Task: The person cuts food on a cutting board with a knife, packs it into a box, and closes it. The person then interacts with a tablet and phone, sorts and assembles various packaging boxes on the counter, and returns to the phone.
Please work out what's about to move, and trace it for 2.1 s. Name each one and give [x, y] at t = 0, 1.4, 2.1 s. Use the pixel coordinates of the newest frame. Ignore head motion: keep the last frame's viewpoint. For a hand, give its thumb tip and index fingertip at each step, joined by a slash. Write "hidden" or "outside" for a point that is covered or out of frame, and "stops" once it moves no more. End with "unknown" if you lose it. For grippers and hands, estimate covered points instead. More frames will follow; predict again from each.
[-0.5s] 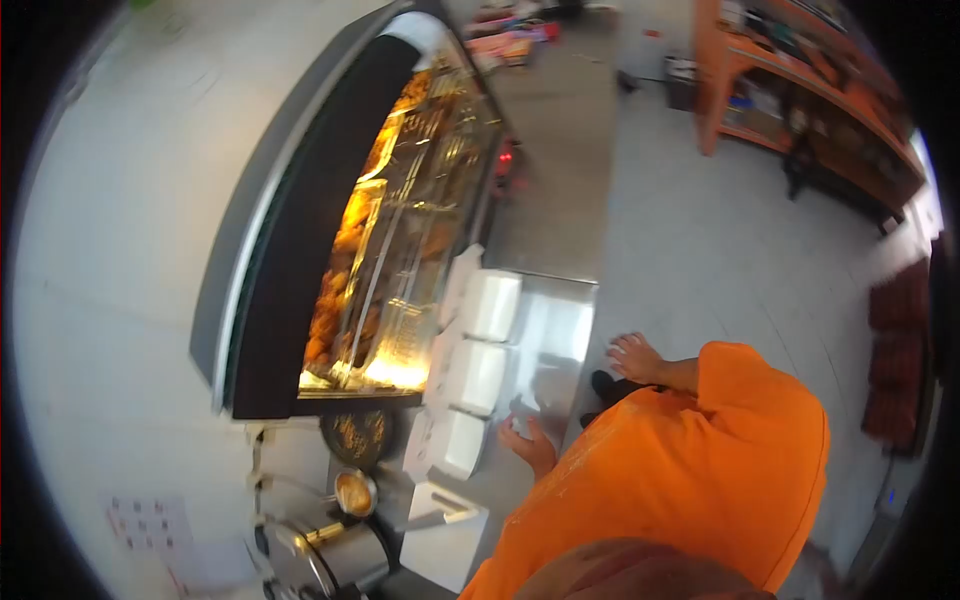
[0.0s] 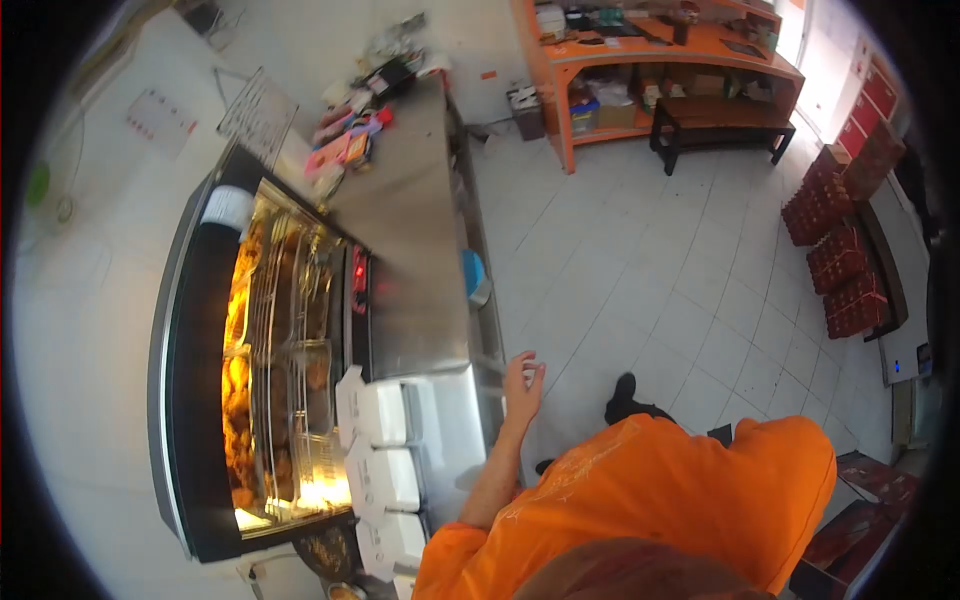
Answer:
left hand: [545, 368]/[536, 355] [740, 111]/[741, 114] [721, 47]/[718, 48]
right hand: [690, 444]/[693, 439] [741, 214]/[740, 223] [769, 89]/[768, 91]

